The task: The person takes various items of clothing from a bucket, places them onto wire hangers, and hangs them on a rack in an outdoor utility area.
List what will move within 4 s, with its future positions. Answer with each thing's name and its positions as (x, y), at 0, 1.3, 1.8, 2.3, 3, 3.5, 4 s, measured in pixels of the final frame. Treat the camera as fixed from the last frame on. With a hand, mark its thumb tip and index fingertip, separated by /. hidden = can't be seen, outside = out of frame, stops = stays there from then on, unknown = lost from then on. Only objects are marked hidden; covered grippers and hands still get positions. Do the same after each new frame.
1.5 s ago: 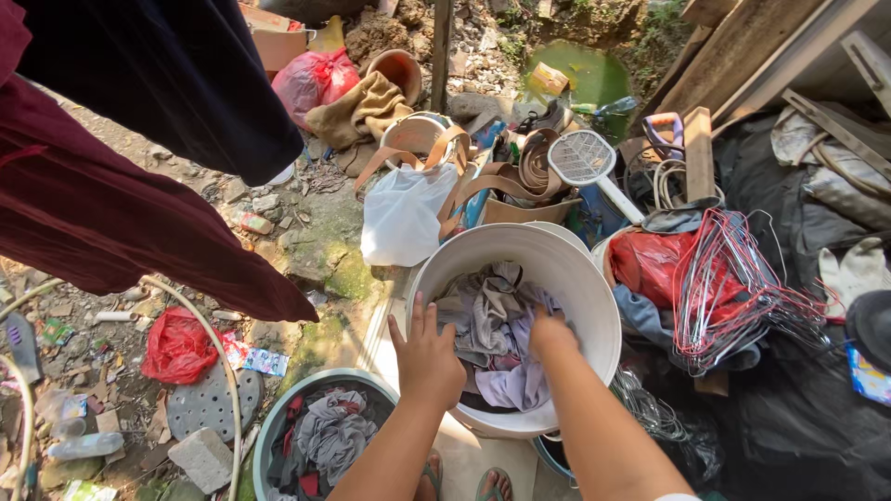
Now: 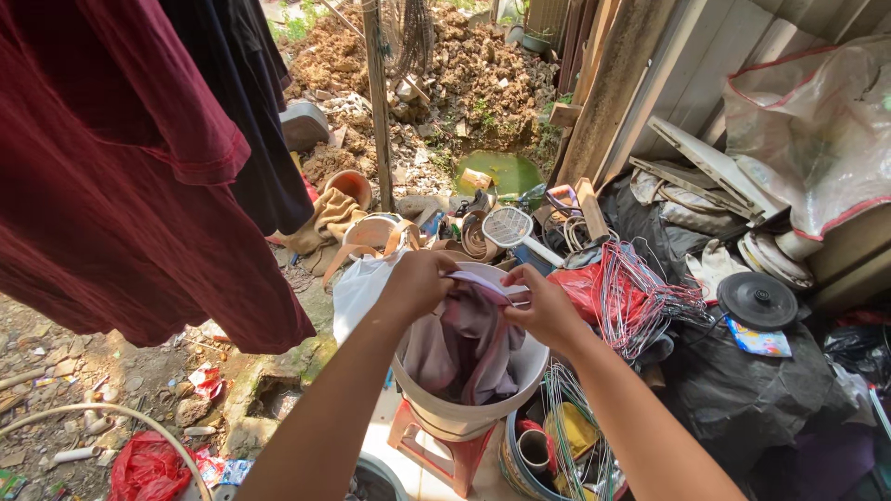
pink jersey with black collar: (466, 334) (500, 289) (505, 327) (498, 323) (519, 311) stops
left hand: (460, 283)/(456, 267) (450, 206)/(474, 222) (481, 306)/(475, 287) (453, 298)/(454, 293) (541, 311)/(534, 298) (528, 305)/(524, 301) (527, 304)/(522, 302)
right hand: (504, 312)/(507, 290) (533, 304)/(526, 307) (549, 290)/(563, 279) (564, 285)/(566, 280) (602, 410)/(606, 409) (564, 441)/(570, 426) (566, 441)/(569, 441)

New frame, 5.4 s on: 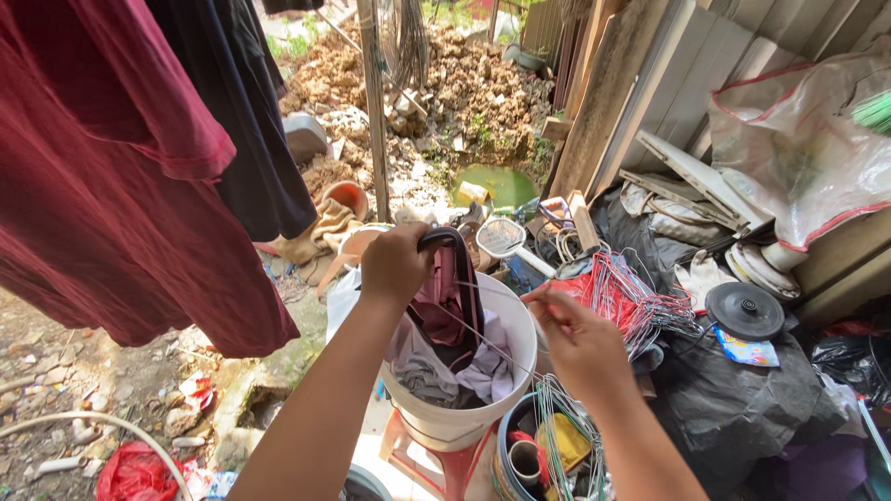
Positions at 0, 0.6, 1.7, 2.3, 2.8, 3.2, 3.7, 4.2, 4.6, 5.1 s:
pink jersey with black collar: (448, 320) (460, 304) (428, 322) (420, 325) (413, 335) (443, 317) (420, 332) (432, 327) (449, 306) (441, 247)
thin wire hanger: (508, 323) (497, 279) (536, 303) (569, 252) (553, 289) (520, 224) (500, 274) (470, 238) (455, 189) (514, 56)
left hand: (438, 242)/(430, 235) (475, 226)/(464, 221) (424, 223)/(417, 224) (441, 220)/(422, 231) (434, 235)/(429, 238) (518, 254)/(526, 215) (464, 243)/(473, 232) (411, 219)/(428, 202) (415, 201)/(426, 179) (479, 77)/(492, 50)
right hand: (532, 310)/(529, 300) (514, 289)/(508, 278) (562, 295)/(553, 277) (585, 264)/(576, 256) (587, 279)/(572, 272) (540, 258)/(525, 256) (518, 281)/(505, 276) (528, 263)/(518, 260) (558, 193)/(550, 189) (589, 89)/(578, 58)

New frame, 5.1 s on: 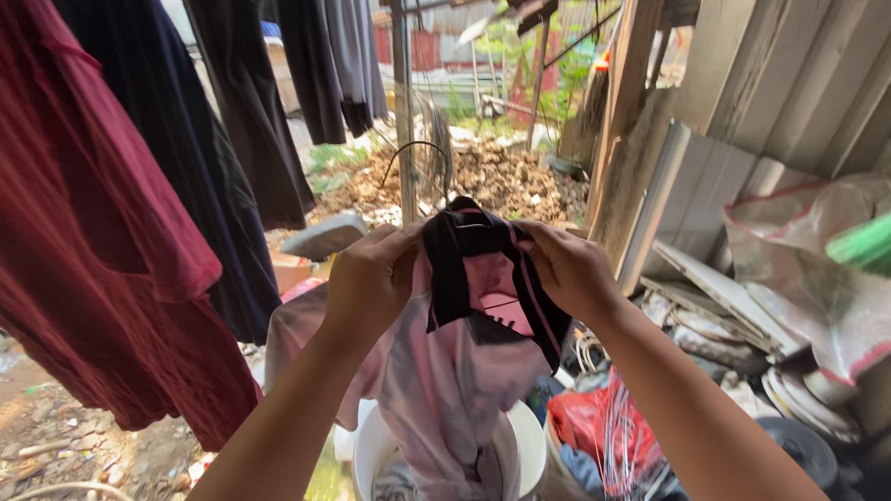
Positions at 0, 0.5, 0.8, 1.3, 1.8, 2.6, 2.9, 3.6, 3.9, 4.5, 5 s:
pink jersey with black collar: (439, 355) (452, 297) (370, 252) (194, 186) (55, 152) (66, 361) stops
grey and beige patterned shirt: outside outside outside outside outside outside outside (425, 467) (425, 488) (480, 355) (488, 377)
thin wire hanger: (452, 223) (431, 75) outside outside outside hidden hidden hidden hidden hidden hidden
left hand: (416, 243)/(427, 223) (275, 160)/(280, 170) outside outside outside (182, 230)/(173, 217) (404, 354)/(400, 348) (388, 457)/(384, 453) (389, 452)/(382, 452) (441, 451)/(420, 409) (392, 422)/(398, 410)
right hand: (526, 245)/(515, 221) (543, 100)/(542, 79) outside outside outside (187, 234)/(116, 98) (425, 336)/(423, 274) (453, 463)/(446, 423) (444, 474)/(447, 475) (510, 338)/(481, 324) (544, 352)/(511, 344)

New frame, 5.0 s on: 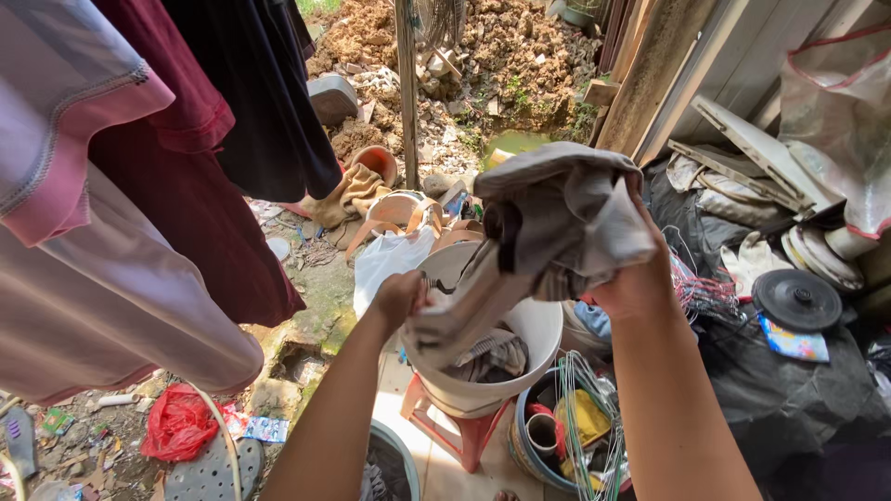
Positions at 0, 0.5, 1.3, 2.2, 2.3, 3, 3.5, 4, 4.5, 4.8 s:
grey and beige patterned shirt: (543, 237) (490, 298) (490, 300) (446, 306) (453, 316) (484, 317) (472, 305) (480, 302) (478, 309) (486, 307)
left hand: (432, 287)/(435, 276) (396, 265)/(404, 248) (474, 313)/(441, 242) (458, 327)/(454, 304) (446, 294)/(447, 299) (466, 330)/(462, 315) (538, 310)/(531, 307) (546, 309)/(540, 306) stops
right hand: (624, 202)/(581, 196) (595, 247)/(586, 213) (537, 259)/(524, 276) (492, 273)/(487, 275) (503, 273)/(504, 270) (591, 314)/(588, 284) (607, 413)/(605, 407) (591, 439)/(593, 419) (584, 432)/(597, 422) (593, 415)/(601, 424)

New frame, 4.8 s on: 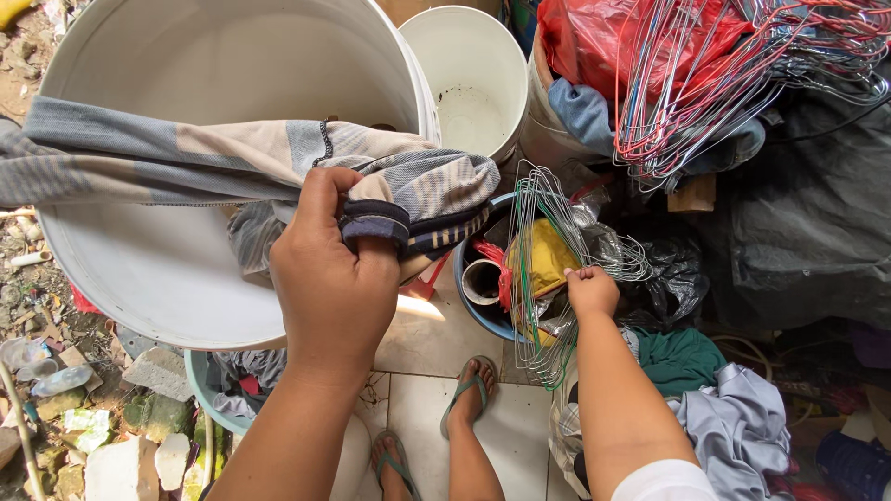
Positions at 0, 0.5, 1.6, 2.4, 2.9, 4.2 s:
grey and beige patterned shirt: (278, 174) (196, 191) outside hidden hidden hidden
thin wire hanger: (585, 271) (589, 273) outside hidden hidden hidden
left hand: (373, 204)/(363, 192) (341, 210)/(333, 205) unknown
right hand: (566, 270)/(578, 279) (590, 277)/(573, 313) outside unknown

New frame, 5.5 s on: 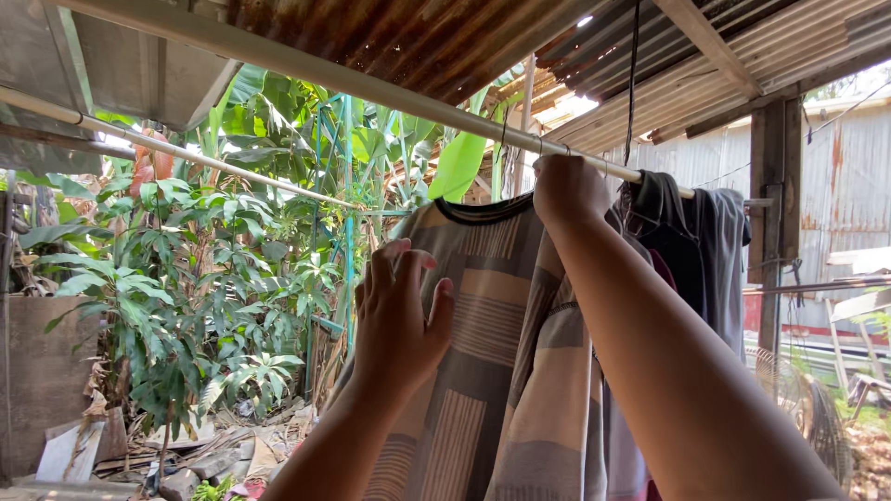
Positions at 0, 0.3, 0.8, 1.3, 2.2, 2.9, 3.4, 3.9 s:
pink jersey with black collar: (622, 417) (622, 417) (622, 417) (622, 417) (622, 417) (604, 309) (613, 327) (626, 334)
grey and beige patterned shirt: (480, 355) (499, 352) (467, 353) (413, 345) (405, 315) (408, 316) (447, 322) (553, 338)
thin wire hanger: hidden (522, 158) (522, 158) (522, 158) (522, 158) (566, 168) (612, 177) hidden
thin wire hanger: (508, 181) (494, 179) (469, 165) (461, 161) (442, 156) (440, 152) (474, 176) (564, 185)
maroon T-shirt on hanger: (661, 271) (661, 271) (661, 271) (661, 271) (640, 317) (701, 327) stops
dark navy shirt on hanger: (685, 285) (675, 311) (664, 340) (634, 340) (594, 239) stops
left hand: (442, 284)/(426, 263) (447, 300)/(433, 282) (526, 255)/(505, 214) (541, 240)/(504, 214) (539, 214)/(476, 174) (523, 191)/(463, 176) (557, 195)/(514, 182) (584, 206)/(555, 199)
right hand: (543, 168)/(544, 174) (546, 183)/(537, 188) (645, 225)/(642, 204) (651, 229)/(649, 232) (601, 214)/(598, 216) (554, 204)/(545, 199) (590, 215)/(605, 198) (608, 240)/(600, 210)

